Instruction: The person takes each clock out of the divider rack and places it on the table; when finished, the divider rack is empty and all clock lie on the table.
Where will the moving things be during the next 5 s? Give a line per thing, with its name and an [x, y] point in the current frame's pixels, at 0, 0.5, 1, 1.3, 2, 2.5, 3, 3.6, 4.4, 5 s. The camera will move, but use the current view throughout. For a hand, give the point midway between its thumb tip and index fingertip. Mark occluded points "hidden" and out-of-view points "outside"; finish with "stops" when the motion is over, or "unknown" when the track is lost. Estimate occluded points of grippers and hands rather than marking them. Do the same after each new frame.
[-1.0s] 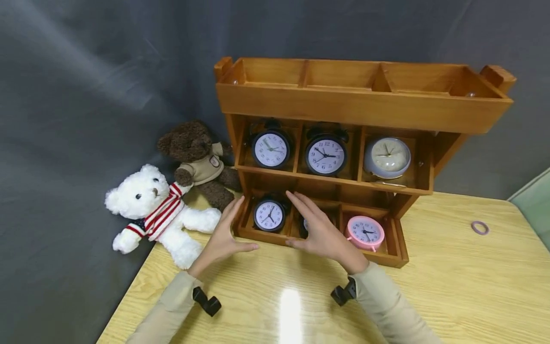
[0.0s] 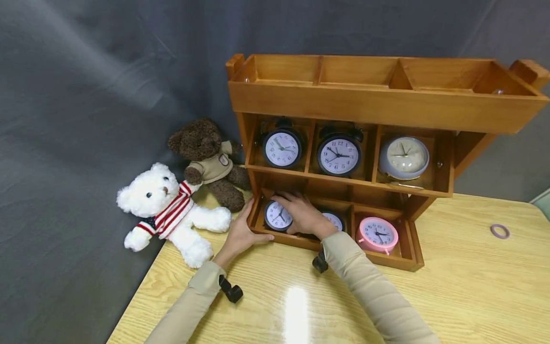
small black twin-bell alarm clock: [278, 215] [282, 209] [284, 224] [281, 235] [271, 267] [267, 277] stops
right hand: [284, 214] [289, 209] [289, 226] [285, 236] [276, 271] [272, 278] [271, 279] [283, 277] [334, 223] [332, 226]

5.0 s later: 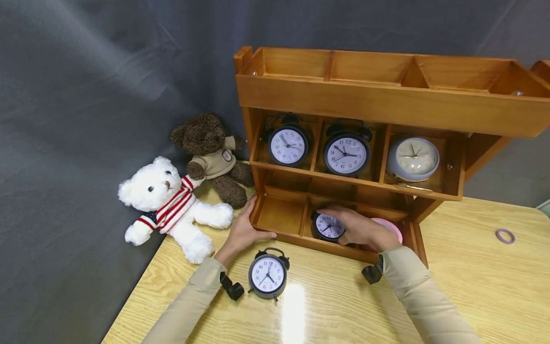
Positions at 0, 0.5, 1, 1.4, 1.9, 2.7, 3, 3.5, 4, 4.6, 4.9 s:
small black twin-bell alarm clock: [330, 226] [331, 224] [334, 221] [332, 252] [324, 274] [312, 286] stops
right hand: [335, 227] [337, 226] [339, 223] [337, 253] [328, 277] [315, 288] [329, 269] [384, 233] [381, 234] [382, 233] [388, 230]

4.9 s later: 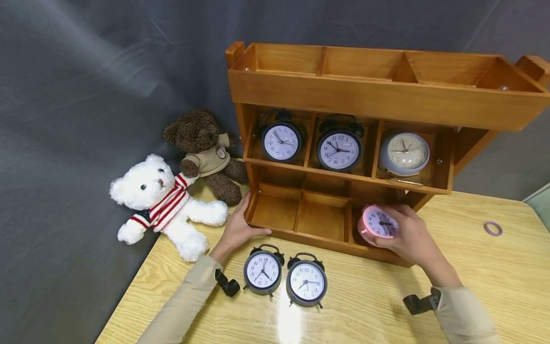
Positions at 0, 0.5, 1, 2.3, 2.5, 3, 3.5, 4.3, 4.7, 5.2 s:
pink twin-bell alarm clock: [380, 223] [377, 243] [372, 277] [353, 291] stops
round grey-blue clock with gold stand: [406, 153] [406, 153] [406, 153] [406, 153] [406, 153] [406, 153] [403, 153] [421, 153] [440, 191] [437, 276]
right hand: [381, 225] [377, 248] [370, 281] [350, 292] [364, 274] [418, 189] [403, 159] [421, 160] [443, 201] [437, 284]

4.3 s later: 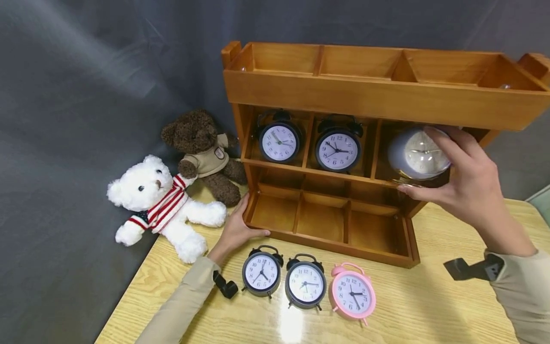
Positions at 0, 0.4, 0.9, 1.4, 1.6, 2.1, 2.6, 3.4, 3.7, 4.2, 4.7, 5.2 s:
round grey-blue clock with gold stand: [420, 154] [440, 193] [437, 279] [410, 297] [408, 298] stops
large black twin-bell alarm clock: [338, 150] [338, 150] [338, 150] [338, 150] [338, 150] [338, 150] [338, 150] [338, 150] [337, 150] [336, 149] [370, 162] [459, 245]
right hand: [420, 161] [443, 203] [438, 287] [410, 302] [406, 302] [411, 296] [419, 240] [357, 152] [332, 144] [331, 141] [366, 154] [449, 232]

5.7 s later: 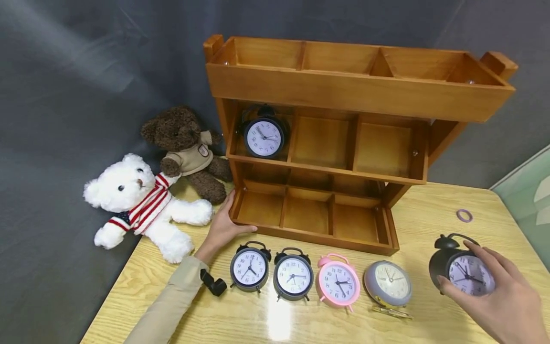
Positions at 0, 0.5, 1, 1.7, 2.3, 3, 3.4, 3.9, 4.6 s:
large black twin-bell alarm clock: [464, 273] [444, 288] [433, 289] [427, 294] stops
black twin-bell alarm clock: [264, 138] [264, 138] [264, 138] [264, 138] [264, 138] [264, 135] [290, 175] [397, 234] [435, 235]
right hand: [462, 262] [442, 276] [432, 278] [354, 188] [275, 143] [266, 141] [293, 177] [403, 236] [441, 238]

